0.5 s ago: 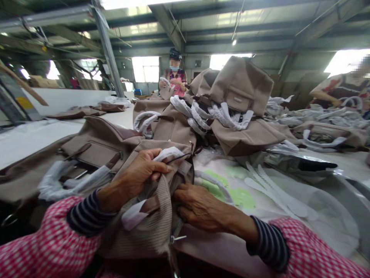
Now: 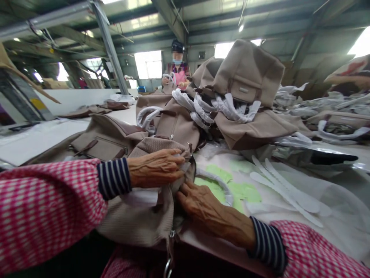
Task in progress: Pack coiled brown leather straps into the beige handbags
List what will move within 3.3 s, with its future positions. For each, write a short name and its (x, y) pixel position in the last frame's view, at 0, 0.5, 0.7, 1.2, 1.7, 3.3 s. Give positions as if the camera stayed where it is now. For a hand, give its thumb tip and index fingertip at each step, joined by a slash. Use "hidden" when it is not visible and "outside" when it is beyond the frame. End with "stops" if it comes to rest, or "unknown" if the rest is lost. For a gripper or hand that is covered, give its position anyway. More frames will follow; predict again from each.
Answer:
beige handbag with white-wrapped handles: (147, 201) (151, 206) (156, 209) (147, 202) (146, 197) (145, 192)
left hand: (176, 177)/(178, 180) (180, 170)/(187, 168) (180, 175)/(182, 170) (170, 169)/(162, 178) (162, 155)/(160, 166) (154, 169)/(163, 176)

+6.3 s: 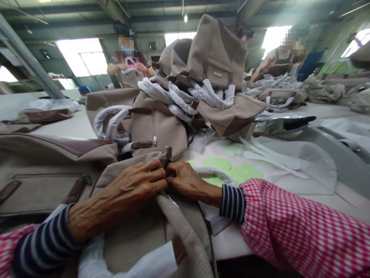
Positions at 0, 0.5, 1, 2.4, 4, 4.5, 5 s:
beige handbag with white-wrapped handles: (147, 228) (147, 224) (149, 227) (143, 240) (161, 209) (161, 205) (163, 203)
left hand: (161, 185)/(167, 196) (152, 180)/(161, 193) unknown
right hand: (168, 182)/(166, 183) (166, 184)/(165, 185) (171, 196)/(164, 192) (164, 205)/(165, 204) (175, 173)/(172, 166) (175, 171)/(172, 168) (190, 142)/(189, 143)

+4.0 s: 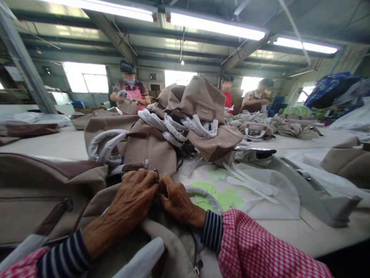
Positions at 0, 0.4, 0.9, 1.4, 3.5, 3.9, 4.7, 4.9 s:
beige handbag with white-wrapped handles: (145, 239) (145, 235) (146, 232) (148, 215) (146, 220) (142, 249) (143, 245) (143, 242)
left hand: (150, 194)/(159, 189) (156, 191)/(158, 195) (156, 191)/(155, 195) (157, 192)/(154, 194) (155, 191)/(157, 194) (157, 191)/(156, 194) (152, 188)/(156, 191) (150, 189)/(155, 191)
right hand: (162, 198)/(161, 190) (163, 195)/(161, 192) (179, 166)/(179, 167) (201, 203)/(200, 206) (177, 188)/(178, 186) (178, 185)/(179, 189) (173, 195)/(174, 190) (176, 202)/(177, 198)

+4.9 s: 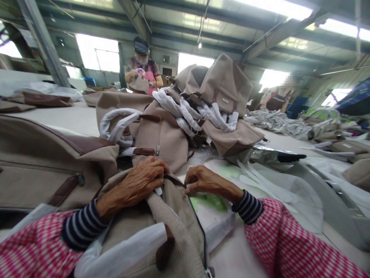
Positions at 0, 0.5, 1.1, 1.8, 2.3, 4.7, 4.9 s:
beige handbag with white-wrapped handles: (151, 228) (149, 238) (147, 242) (148, 244) (148, 243) (150, 192) (146, 189)
left hand: (161, 176)/(166, 179) (164, 178)/(165, 182) (161, 175)/(167, 174) (162, 175)/(168, 176) (163, 176)/(167, 179) (169, 183)/(166, 177) unknown
right hand: (186, 193)/(187, 189) (187, 185)/(188, 188) (179, 196)/(184, 198) (185, 203)/(189, 203) (182, 202)/(187, 203) unknown

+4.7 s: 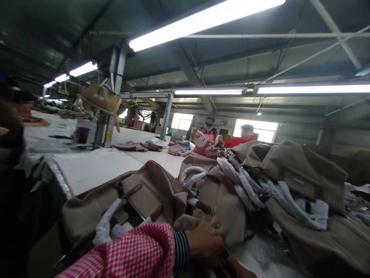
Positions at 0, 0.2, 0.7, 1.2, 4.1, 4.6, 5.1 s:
beige handbag with white-wrapped handles: (199, 259) (195, 251) (188, 237) (184, 247) outside outside outside

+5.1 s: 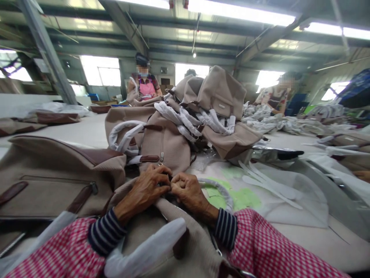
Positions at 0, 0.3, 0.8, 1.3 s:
right hand: (171, 186)/(173, 187) (180, 180)/(181, 182) (168, 198)/(165, 199) (174, 192)/(170, 192)

